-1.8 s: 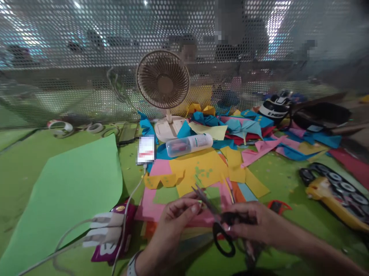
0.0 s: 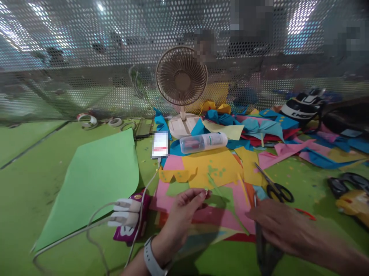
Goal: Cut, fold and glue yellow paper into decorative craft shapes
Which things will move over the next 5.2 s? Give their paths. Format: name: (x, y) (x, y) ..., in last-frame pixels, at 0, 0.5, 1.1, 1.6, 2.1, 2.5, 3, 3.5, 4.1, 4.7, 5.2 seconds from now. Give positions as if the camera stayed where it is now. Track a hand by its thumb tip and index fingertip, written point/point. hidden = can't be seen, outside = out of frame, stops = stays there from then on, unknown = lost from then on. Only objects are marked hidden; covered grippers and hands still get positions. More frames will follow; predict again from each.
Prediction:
curved metal tweezers: (258, 226) (259, 179) (233, 167) (231, 168) (237, 166) (244, 162) (265, 162) (262, 151) (247, 168) (247, 167) (254, 169)
folded yellow paper craft with green dots: (177, 175) (177, 175) (177, 175) (177, 175) (177, 175) (178, 178) (186, 163) (228, 212) (206, 186) (206, 183) (207, 182)
tiny green paper cutout: (207, 192) (203, 187) (205, 189) (206, 190) (209, 180) (215, 176) (231, 177) (231, 161) (215, 187) stops
left hand: (206, 194)/(208, 193) (202, 189)/(202, 188) (204, 191)/(205, 190) (206, 193)/(209, 195) (219, 209)/(219, 214) (169, 183)/(170, 163) (176, 174)/(179, 170) (227, 216)/(231, 220) (200, 195)/(201, 196) stops
right hand: (266, 226)/(249, 220) (248, 179)/(238, 177) (224, 167)/(225, 168) (222, 169)/(223, 172) (228, 164)/(227, 162) (237, 161)/(235, 158) (267, 155)/(264, 151) (262, 143)/(260, 142) (237, 167)/(234, 164) (236, 166)/(234, 163) (238, 171)/(236, 165)

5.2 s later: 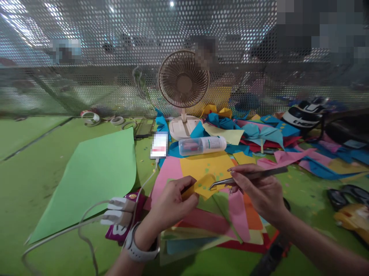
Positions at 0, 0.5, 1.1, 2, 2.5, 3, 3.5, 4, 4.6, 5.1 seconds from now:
curved metal tweezers: (249, 176) (258, 167) (234, 181) (237, 181) (266, 163) (239, 175) (240, 176) (237, 177) (237, 174) (240, 172)
folded yellow paper craft with green dots: (202, 186) (204, 189) (204, 191) (203, 169) (197, 171) (195, 172) (195, 172) (195, 172) (198, 173) (202, 173)
left hand: (194, 195)/(196, 197) (192, 198)/(197, 199) (197, 198)/(205, 179) (201, 181)/(201, 185) (193, 176)/(196, 177) (194, 176)/(197, 178) (193, 177)/(195, 176) (195, 178)/(198, 179) (198, 180)/(202, 180) (202, 182)/(205, 185)
right hand: (233, 177)/(232, 171) (259, 162)/(257, 159) (217, 190)/(216, 184) (220, 181)/(220, 181) (262, 164)/(248, 148) (227, 176)/(224, 164) (227, 177)/(225, 170) (225, 180)/(223, 172) (227, 174)/(226, 170) (227, 172)/(226, 170)

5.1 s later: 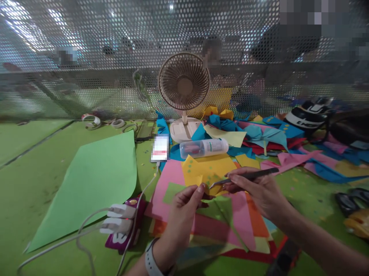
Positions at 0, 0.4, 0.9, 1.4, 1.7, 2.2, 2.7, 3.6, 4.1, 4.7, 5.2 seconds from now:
curved metal tweezers: (244, 177) (245, 178) (270, 172) (236, 183) (235, 185) (247, 177) (247, 192) (253, 200) (257, 195) hidden hidden
left hand: (205, 187)/(208, 191) (208, 193)/(206, 193) (206, 191)/(204, 192) (211, 193)/(210, 195) (213, 194)/(212, 199) (210, 190)/(205, 194) (202, 186)/(200, 188) (203, 189)/(202, 191) (203, 188)/(202, 191) (201, 188)/(202, 186) (212, 204)/(207, 197)
right hand: (231, 177)/(229, 175) (231, 179)/(229, 177) (247, 166)/(240, 162) (220, 190)/(218, 179) (219, 193)/(216, 182) (234, 176)/(226, 162) (229, 197)/(223, 183) (232, 196)/(224, 192) (251, 193)/(242, 189) (251, 181)/(247, 185) (214, 199)/(223, 190)

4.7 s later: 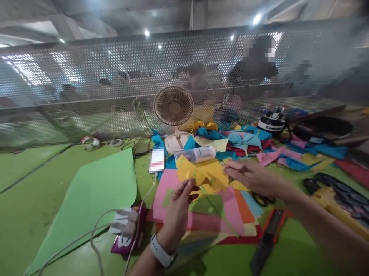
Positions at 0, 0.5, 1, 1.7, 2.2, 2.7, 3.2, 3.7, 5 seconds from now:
folded yellow paper craft with green dots: (199, 174) (198, 176) (200, 178) (200, 181) (199, 184) (202, 185) (201, 183) (202, 184) (204, 182)
left hand: (193, 183)/(194, 182) (201, 192)/(198, 189) (202, 192)/(204, 190) (207, 195)/(206, 194) (209, 195)/(209, 197) (211, 196)/(210, 199) (209, 196)/(211, 196) (211, 197)/(213, 198) (208, 195)/(209, 196)
right hand: (228, 170)/(227, 176) (204, 191)/(211, 183) (209, 188)/(215, 187) (210, 183)/(212, 187) (209, 189)/(211, 183) (216, 182)/(217, 183) (211, 189)/(211, 181) (216, 179)/(218, 180) (236, 161)/(234, 163)

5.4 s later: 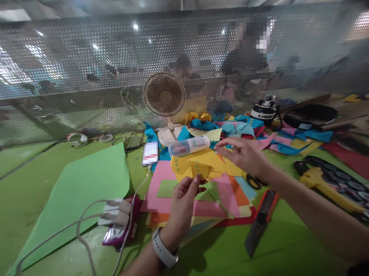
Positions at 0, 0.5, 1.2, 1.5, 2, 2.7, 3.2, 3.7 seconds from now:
folded yellow paper craft with green dots: (197, 167) (192, 171) (192, 171) (190, 168) (195, 172) (200, 172) (203, 168) (198, 159)
left hand: (200, 179)/(203, 180) (203, 181)/(203, 180) (189, 173)/(187, 171) (185, 171)/(183, 168) (186, 172)/(178, 160) (188, 171)/(194, 173) (189, 171)/(191, 177) (187, 169)/(179, 157)
right hand: (219, 149)/(217, 149) (205, 173)/(206, 176) (213, 158)/(214, 163) (210, 163)/(217, 168) (211, 161)/(213, 166) (210, 165)/(214, 168) (211, 161)/(218, 166) (212, 160)/(208, 145)

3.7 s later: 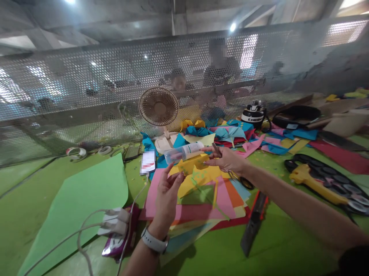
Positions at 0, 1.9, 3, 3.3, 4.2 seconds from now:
folded yellow paper craft with green dots: (191, 164) (194, 137) stops
left hand: (182, 174)/(175, 163) (180, 173)/(176, 163) (193, 211)/(185, 191) (195, 215)/(184, 192) (191, 208)/(180, 186)

